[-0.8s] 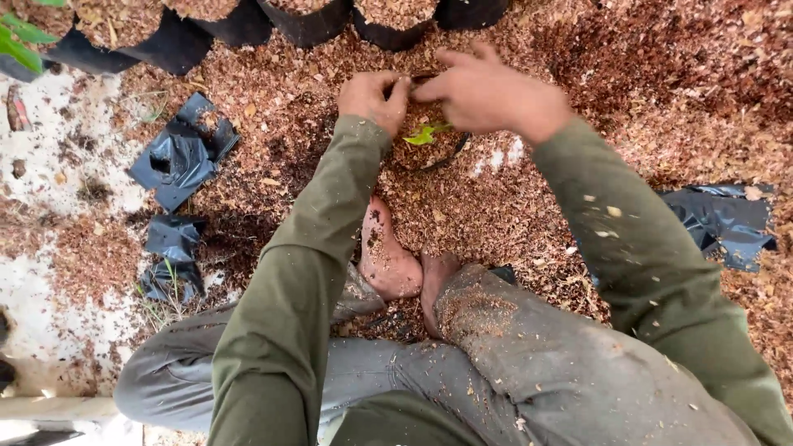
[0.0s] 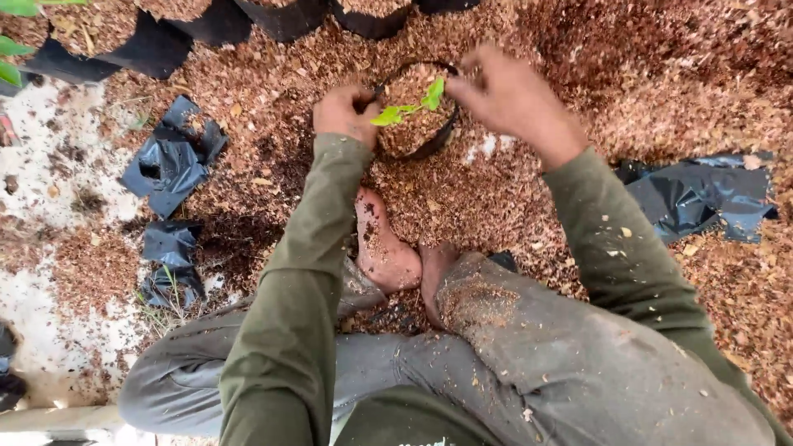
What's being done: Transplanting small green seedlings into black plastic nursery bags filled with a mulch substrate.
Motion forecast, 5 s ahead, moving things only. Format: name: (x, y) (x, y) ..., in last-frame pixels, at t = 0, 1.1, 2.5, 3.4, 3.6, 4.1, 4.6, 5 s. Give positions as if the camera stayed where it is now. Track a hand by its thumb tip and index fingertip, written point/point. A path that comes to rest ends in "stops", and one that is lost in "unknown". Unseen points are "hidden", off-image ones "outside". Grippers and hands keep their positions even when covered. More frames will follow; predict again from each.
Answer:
handful of brown mulch: hidden hidden hidden (350, 121) (385, 84) hidden hidden hidden
handful of brown mulch: hidden hidden hidden (480, 120) (447, 84) hidden hidden hidden
left hand: (376, 111)/(376, 101) (348, 122)/(349, 92) (355, 101)/(366, 90) (370, 127)/(350, 104) (371, 82)/(384, 50) (333, 99)/(349, 92) (295, 96)/(330, 62) (346, 108)/(359, 80)
right hand: (452, 85)/(468, 63) (469, 142)/(454, 79) (450, 79)/(436, 77) (489, 99)/(485, 86) (462, 65)/(442, 56) (482, 63)/(454, 61) (454, 40)/(418, 57) (501, 53)/(431, 58)

